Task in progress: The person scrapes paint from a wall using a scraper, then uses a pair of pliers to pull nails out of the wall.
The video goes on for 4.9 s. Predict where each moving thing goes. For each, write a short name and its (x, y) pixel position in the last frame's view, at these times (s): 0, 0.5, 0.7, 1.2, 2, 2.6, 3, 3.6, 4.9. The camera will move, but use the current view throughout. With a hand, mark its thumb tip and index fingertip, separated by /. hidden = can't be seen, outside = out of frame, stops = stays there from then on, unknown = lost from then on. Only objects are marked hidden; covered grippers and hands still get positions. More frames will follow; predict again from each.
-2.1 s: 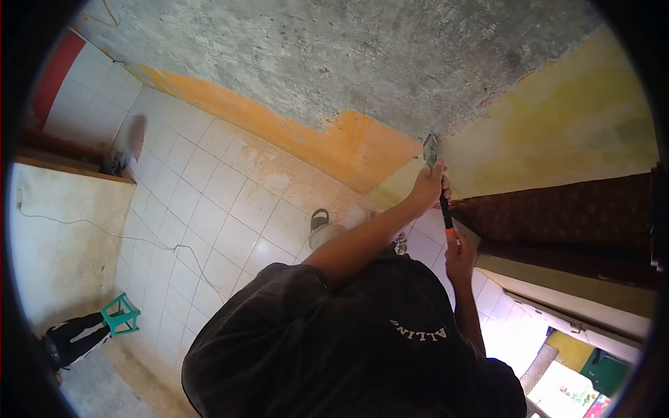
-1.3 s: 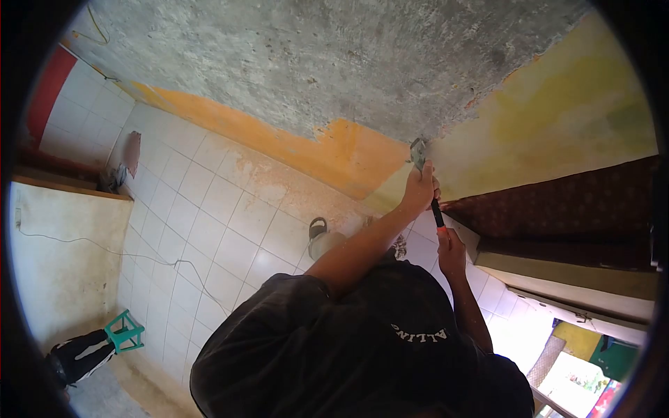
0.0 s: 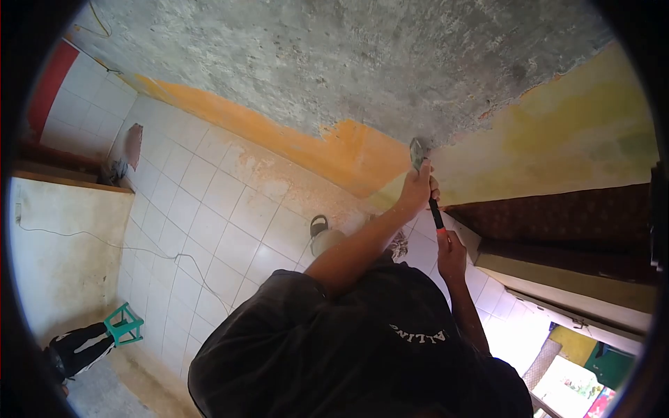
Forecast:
long metal scraper with black and orange handle: (433, 204) (424, 195) (436, 204) (439, 210) (420, 191) (442, 208) (441, 209) (439, 209) (424, 202)
left hand: (427, 161)/(432, 173) (417, 152)/(423, 165) (429, 163)/(433, 175) (437, 169)/(440, 180) (400, 145)/(414, 158) (430, 165)/(440, 178) (429, 166)/(440, 179) (428, 166)/(437, 179) (415, 160)/(424, 172)
right hand: (441, 233)/(442, 236) (435, 227)/(436, 230) (444, 236)/(445, 238) (444, 242)/(444, 246) (431, 225)/(435, 212) (450, 243)/(454, 233) (451, 241)/(454, 232) (446, 240)/(448, 235) (432, 237)/(436, 232)

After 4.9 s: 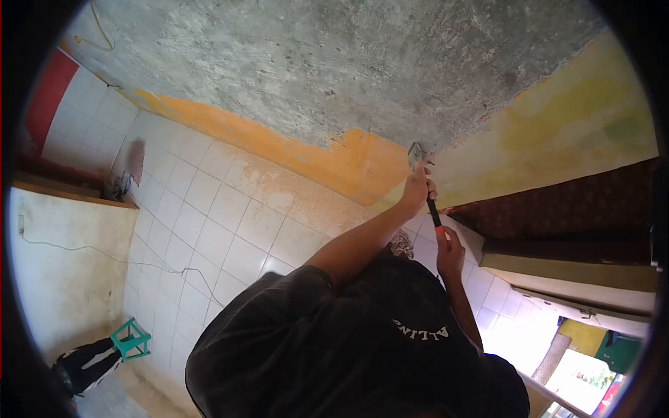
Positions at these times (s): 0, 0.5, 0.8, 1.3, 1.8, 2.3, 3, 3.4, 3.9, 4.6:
long metal scraper with black and orange handle: (431, 203) (428, 204) (430, 205) (423, 198) (416, 198) (428, 208) (418, 200) (413, 195) (393, 186) (395, 186)
left hand: (420, 164)/(429, 175) (418, 162)/(427, 176) (420, 165)/(428, 177) (412, 158)/(423, 172) (407, 159)/(417, 172) (419, 165)/(426, 178) (411, 159)/(418, 172) (402, 151)/(409, 164) (379, 144)/(389, 156) (381, 146)/(393, 158)
right hand: (440, 235)/(443, 231) (435, 236)/(438, 233) (437, 238)/(440, 236) (431, 230)/(434, 225) (423, 231)/(426, 229) (431, 237)/(433, 235) (424, 230)/(425, 230) (420, 224)/(422, 224) (402, 215)/(408, 215) (403, 215)/(410, 217)

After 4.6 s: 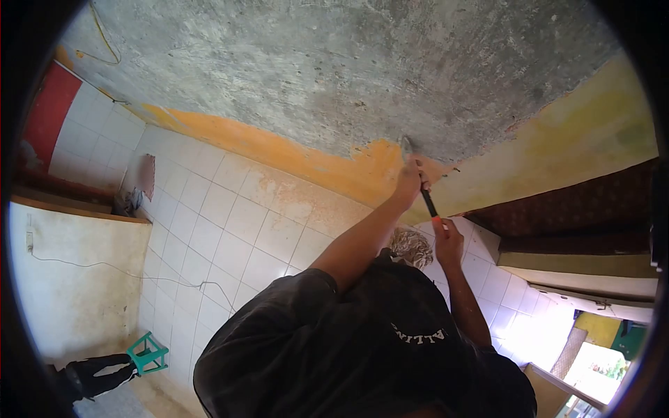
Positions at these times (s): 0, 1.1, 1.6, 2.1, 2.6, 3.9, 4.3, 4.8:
long metal scraper with black and orange handle: (425, 194) (411, 189) (399, 179) (389, 176) (410, 187) (436, 202) (439, 205) (420, 194)
left hand: (410, 155)/(421, 167) (395, 150)/(405, 161) (379, 142)/(391, 152) (371, 140)/(384, 149) (392, 147)/(404, 158) (422, 159)/(433, 170) (424, 159)/(435, 173) (402, 150)/(414, 167)
right hand: (435, 222)/(440, 224) (420, 217)/(425, 219) (414, 205)/(419, 206) (405, 205)/(410, 207) (421, 216)/(427, 218) (452, 231)/(442, 228) (448, 232)/(437, 233) (432, 222)/(423, 224)

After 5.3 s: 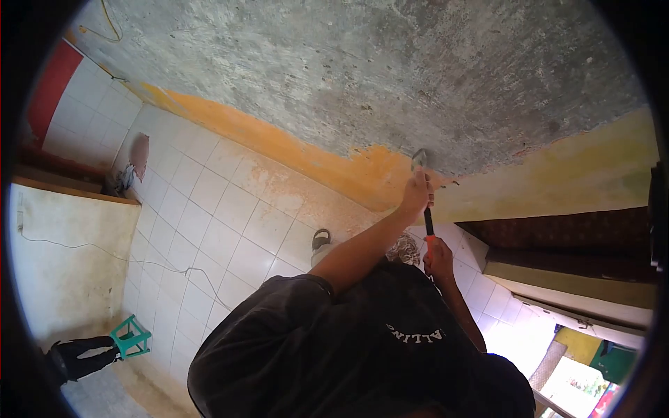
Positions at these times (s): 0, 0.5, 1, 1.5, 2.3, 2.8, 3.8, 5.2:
long metal scraper with black and orange handle: (428, 212) (410, 201) (408, 201) (408, 201) (392, 188) (446, 224) (458, 234) (457, 229)
left hand: (418, 165)/(427, 181) (400, 155)/(411, 171) (397, 154)/(408, 171) (396, 155)/(405, 170) (377, 144)/(392, 161) (439, 179)/(449, 193) (456, 195)/(460, 204) (452, 191)/(457, 200)
right hand: (430, 244)/(425, 242) (417, 230)/(411, 233) (412, 233)/(408, 233) (412, 228)/(410, 233) (401, 216)/(400, 222) (445, 252)/(439, 253) (459, 259)/(452, 261) (460, 255)/(454, 256)

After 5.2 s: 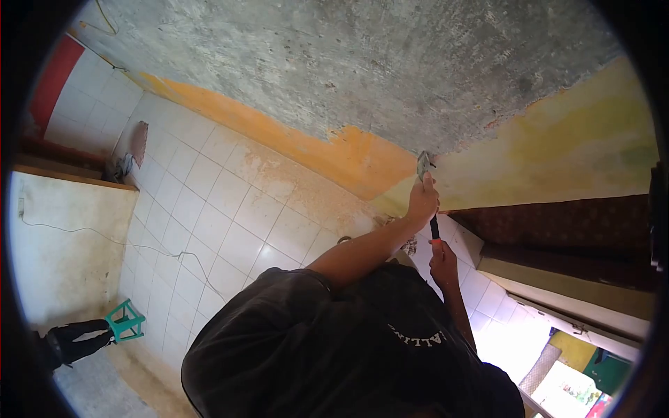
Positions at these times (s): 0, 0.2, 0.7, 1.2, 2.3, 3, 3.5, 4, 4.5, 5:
long metal scraper with black and orange handle: (433, 214) (435, 215) (438, 217) (437, 215) (437, 215) (434, 214) (417, 200) (411, 202) (413, 204) (392, 184)
left hand: (426, 172)/(433, 183) (428, 173)/(435, 183) (432, 175)/(438, 185) (427, 170)/(435, 182) (427, 172)/(435, 184) (426, 173)/(433, 184) (413, 163)/(418, 169) (405, 160)/(413, 177) (406, 161)/(411, 172) (379, 144)/(388, 151)
right hand: (436, 243)/(430, 245) (440, 243)/(435, 245) (442, 245)/(437, 247) (441, 241)/(436, 245) (440, 243)/(437, 247) (437, 241)/(435, 245) (424, 228)/(424, 233) (416, 230)/(416, 236) (416, 230)/(416, 234) (402, 209)/(405, 215)

